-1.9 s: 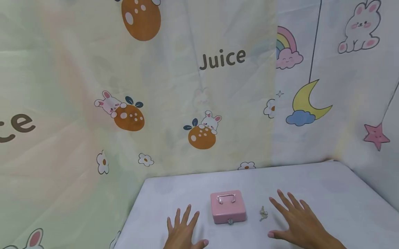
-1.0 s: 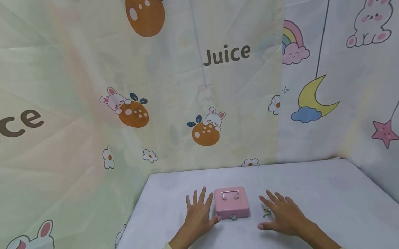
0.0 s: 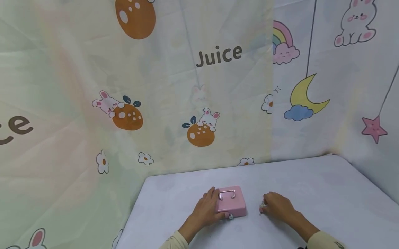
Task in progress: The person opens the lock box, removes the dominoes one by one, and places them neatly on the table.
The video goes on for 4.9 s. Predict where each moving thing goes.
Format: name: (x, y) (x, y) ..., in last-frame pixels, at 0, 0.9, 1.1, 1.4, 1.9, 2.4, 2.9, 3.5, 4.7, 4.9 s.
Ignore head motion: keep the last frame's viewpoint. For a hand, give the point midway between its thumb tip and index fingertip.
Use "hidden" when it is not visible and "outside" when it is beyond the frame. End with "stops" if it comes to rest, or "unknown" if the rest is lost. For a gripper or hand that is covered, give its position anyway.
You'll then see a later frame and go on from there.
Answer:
small silver keys on a ring: (262, 207) (258, 204) (258, 206) (256, 206) (256, 205) (250, 213) (235, 223) (231, 221) stops
right hand: (265, 210) (262, 207) (261, 206) (261, 207) (260, 208) (254, 218) (240, 230) (239, 229) (236, 227) (236, 227)

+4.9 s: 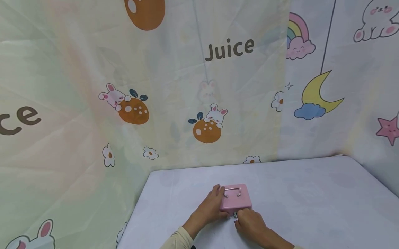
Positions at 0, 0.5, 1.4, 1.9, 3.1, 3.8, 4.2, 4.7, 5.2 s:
right hand: (242, 225) (242, 225) (240, 222) (240, 224) (238, 225) (237, 225) (242, 228) (259, 212) (249, 202)

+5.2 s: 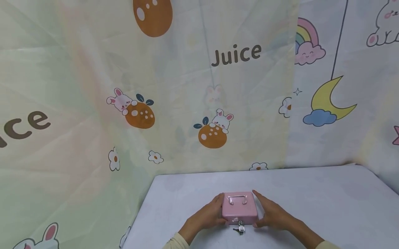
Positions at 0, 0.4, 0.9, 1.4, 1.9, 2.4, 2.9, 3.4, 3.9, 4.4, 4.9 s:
left hand: (228, 209) (230, 209) (227, 203) (226, 195) (225, 189) (225, 187) (224, 189) (226, 200) (230, 208) (233, 210) (233, 210)
right hand: (255, 210) (254, 208) (252, 204) (250, 196) (248, 188) (250, 186) (251, 188) (253, 194) (242, 206) (234, 208) (233, 208)

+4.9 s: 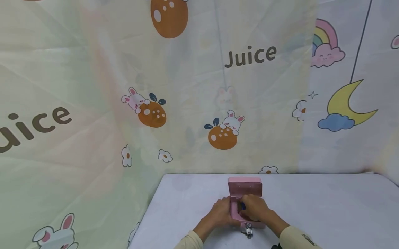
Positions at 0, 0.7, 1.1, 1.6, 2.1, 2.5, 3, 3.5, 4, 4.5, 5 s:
brown domino: (239, 207) (235, 210) (234, 210) (234, 210) (234, 209) (234, 207) (234, 206) (233, 205) (234, 207) (236, 214) (232, 232)
right hand: (242, 211) (236, 214) (236, 214) (235, 214) (236, 213) (235, 213) (234, 210) (234, 209) (235, 211) (236, 221) (233, 240)

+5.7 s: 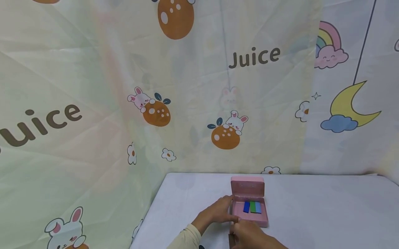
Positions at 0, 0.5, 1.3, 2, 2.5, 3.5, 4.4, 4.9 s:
brown domino: (232, 241) (234, 241) (263, 216) (272, 210) (275, 212) stops
right hand: (231, 248) outside (263, 224) (273, 215) (276, 217) (276, 218) (267, 211) (254, 212)

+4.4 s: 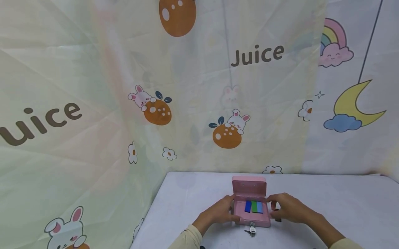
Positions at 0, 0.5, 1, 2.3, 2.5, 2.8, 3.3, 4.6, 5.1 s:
dark blue domino: (248, 207) (248, 207) (248, 206) (238, 208) stops
right hand: (269, 212) (256, 212) (250, 211) (238, 210) stops

